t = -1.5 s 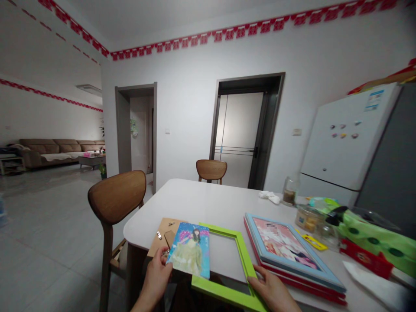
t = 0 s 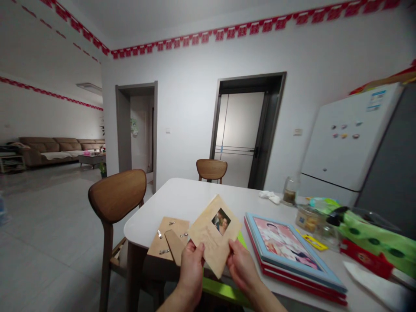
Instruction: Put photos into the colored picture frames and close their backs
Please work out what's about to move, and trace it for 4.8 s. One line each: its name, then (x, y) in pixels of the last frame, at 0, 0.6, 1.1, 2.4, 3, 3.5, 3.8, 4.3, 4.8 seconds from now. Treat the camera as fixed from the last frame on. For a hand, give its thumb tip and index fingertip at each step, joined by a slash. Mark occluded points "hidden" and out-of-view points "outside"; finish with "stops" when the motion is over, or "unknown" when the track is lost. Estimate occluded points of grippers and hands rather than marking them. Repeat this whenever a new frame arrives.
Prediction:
green picture frame: (229, 276) (229, 276) (229, 276) (220, 255) (216, 251) (218, 254) (219, 256) (217, 259) (213, 257)
photo of a woman with beige reverse: (215, 234) (225, 254) (222, 257) hidden hidden hidden hidden hidden hidden
brown backing board with stand: (170, 240) (170, 240) (170, 240) (220, 251) (215, 250) (216, 252) (218, 254) (215, 256) (212, 254)
left hand: (203, 238)/(203, 231) (213, 289)/(212, 264) (208, 291)/(207, 266) (223, 277)/(220, 255) (211, 291)/(211, 269) (207, 291)/(209, 273) (207, 294)/(208, 273) (206, 295)/(208, 273) (206, 295)/(206, 279)
right hand: (226, 236)/(221, 232) (235, 244)/(229, 245) (233, 250)/(237, 252) (232, 277)/(227, 263) (219, 282)/(213, 272) (228, 261)/(222, 252) (232, 252)/(229, 256) (222, 254)/(217, 249) (202, 253)/(198, 257)

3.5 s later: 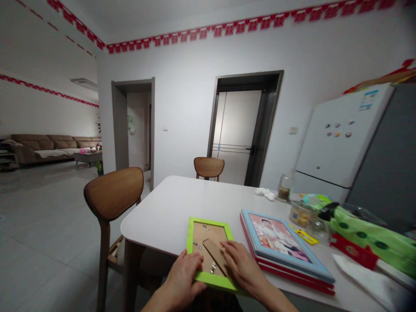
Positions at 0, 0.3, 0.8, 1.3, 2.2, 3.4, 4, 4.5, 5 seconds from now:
green picture frame: (213, 250) (215, 252) (213, 254) (210, 253) (209, 257) (201, 240) (274, 212) (285, 232) (241, 214)
photo of a woman with beige reverse: hidden hidden hidden hidden hidden hidden (270, 211) (283, 230) (240, 214)
brown backing board with stand: (212, 248) (214, 250) (212, 252) (210, 250) (209, 259) (198, 238) hidden hidden hidden
light blue picture frame: (281, 241) (281, 241) (281, 241) (281, 241) (281, 241) (281, 241) (281, 241) (293, 260) (239, 232)
red picture frame: (289, 269) (289, 269) (289, 269) (289, 269) (289, 269) (289, 269) (289, 269) (296, 269) (241, 240)
red picture frame: (290, 276) (290, 276) (290, 276) (290, 276) (290, 276) (290, 276) (290, 276) (300, 276) (243, 244)
left hand: (203, 286)/(205, 269) (203, 288)/(204, 269) (203, 289)/(204, 269) (202, 290)/(202, 274) (201, 305)/(202, 276) (209, 254)/(219, 233) (254, 221)/(244, 207) (263, 247)/(257, 230) (225, 234)/(223, 218)
right hand: (224, 256)/(218, 248) (228, 248)/(225, 252) (218, 250)/(213, 245) (199, 249)/(194, 253) (208, 228)/(209, 230) (221, 233)/(214, 227) (287, 228)/(289, 218) (309, 239)/(301, 236) (262, 227)/(255, 225)

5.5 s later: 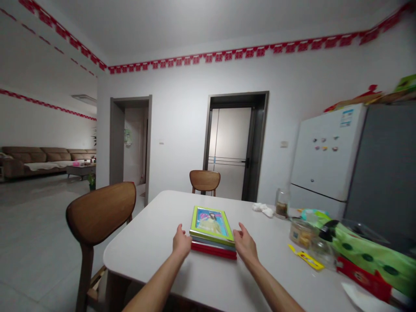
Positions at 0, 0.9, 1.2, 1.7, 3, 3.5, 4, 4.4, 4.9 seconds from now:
green picture frame: (211, 224) (206, 230) (206, 230) (208, 226) (219, 292) (218, 292) (213, 292) stops
light blue picture frame: (212, 242) hidden hidden (210, 225) stops
red picture frame: (213, 248) (203, 250) stops
left hand: (194, 235)/(185, 221) (199, 204)/(212, 228) (194, 205)/(208, 235) (202, 240)/(205, 253) outside (194, 292)/(193, 264) (191, 296)/(192, 266) stops
right hand: (232, 227)/(234, 220) (232, 210)/(228, 229) (222, 206)/(221, 233) (212, 245)/(208, 238) (242, 287)/(237, 273) (237, 276)/(233, 275) (201, 278)/(200, 276) (198, 270)/(198, 276) (207, 255)/(206, 256)

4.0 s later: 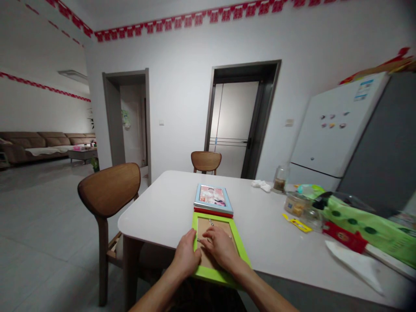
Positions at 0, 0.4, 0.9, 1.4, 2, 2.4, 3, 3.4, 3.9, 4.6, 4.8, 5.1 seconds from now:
green picture frame: (216, 247) (216, 246) (215, 247) (217, 246) (220, 249) (223, 260) (222, 249) (226, 248) (225, 244) (230, 253) stops
photo of a woman with beige reverse: hidden hidden hidden hidden hidden hidden (221, 247) (225, 245) (198, 231) (194, 242) stops
brown backing board with stand: (215, 244) (215, 243) (212, 245) (213, 245) (220, 248) (207, 231) (171, 234) (167, 235) stops
left hand: (197, 252)/(197, 231) (196, 251)/(194, 231) (196, 251)/(195, 231) (196, 252)/(196, 230) (198, 248)/(196, 230) (193, 228)/(195, 229) (160, 230)/(157, 222) (193, 239)/(190, 221) (190, 238)/(190, 216) (172, 253)/(170, 236) (178, 258)/(179, 241) (191, 273)/(201, 252)
right hand: (206, 239)/(204, 238) (203, 233)/(203, 238) (210, 222)/(209, 223) (214, 262)/(210, 261) (229, 257)/(224, 244) (218, 240)/(214, 230) (243, 248)/(242, 237) (245, 243)/(235, 244) (245, 242)/(243, 231) (253, 252)/(253, 249) stops

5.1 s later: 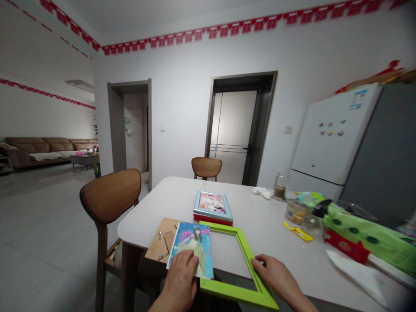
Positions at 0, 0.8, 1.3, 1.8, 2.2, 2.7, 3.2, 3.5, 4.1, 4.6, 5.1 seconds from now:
green picture frame: (229, 260) (228, 260) (228, 260) (228, 260) (228, 260) (228, 260) (228, 260) (228, 260) (226, 259) (223, 255) (222, 255)
photo of a woman with beige reverse: (192, 249) (214, 234) (232, 252) (228, 254) (227, 255) (227, 257) (226, 258) (226, 258) hidden hidden hidden
brown backing board with stand: (164, 241) (164, 241) (164, 241) (164, 241) (164, 241) (170, 242) (188, 230) (223, 252) (227, 256) (223, 252) (222, 253)
left hand: (190, 281)/(200, 259) (201, 232)/(203, 227) (218, 292)/(213, 256) (217, 306)/(216, 263) (220, 306)/(219, 275) (158, 270)/(168, 242) (170, 245)/(179, 232) (215, 265)/(218, 249) (223, 304)/(221, 271) (216, 300)/(214, 271) (217, 298)/(213, 269)
right hand: (254, 257)/(253, 261) (228, 240)/(221, 236) (242, 245)/(229, 239) (239, 243)/(234, 247) (234, 244)/(240, 251) (232, 245)/(240, 251) (230, 246)/(230, 236) (231, 259)/(228, 245) (231, 266)/(224, 260) (231, 281)/(222, 276) (235, 276)/(227, 260)

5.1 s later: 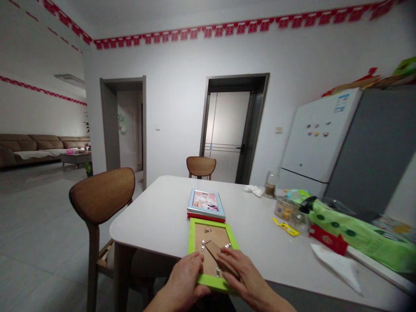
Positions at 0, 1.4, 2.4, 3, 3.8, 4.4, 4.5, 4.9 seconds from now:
green picture frame: (213, 251) (211, 253) (210, 258) (223, 241) (272, 245) (268, 242) stops
brown backing board with stand: (213, 249) (210, 249) (210, 258) (221, 239) hidden hidden hidden hidden
light blue picture frame: (206, 203) (206, 203) (206, 203) (206, 203) (206, 203) (206, 203) (206, 201) (200, 213)
left hand: (208, 293)/(205, 265) (207, 294)/(203, 271) (206, 303)/(204, 271) (224, 278)/(226, 255) (255, 259)/(252, 244) (211, 232)/(206, 223) (205, 229)/(201, 222) (196, 217)/(198, 218)
right hand: (225, 271)/(218, 256) (202, 252)/(196, 249) (205, 227)/(208, 231) (242, 246)/(234, 244) (290, 243)/(288, 241) (231, 218)/(231, 214) (218, 214)/(218, 209) (206, 235)/(202, 226)

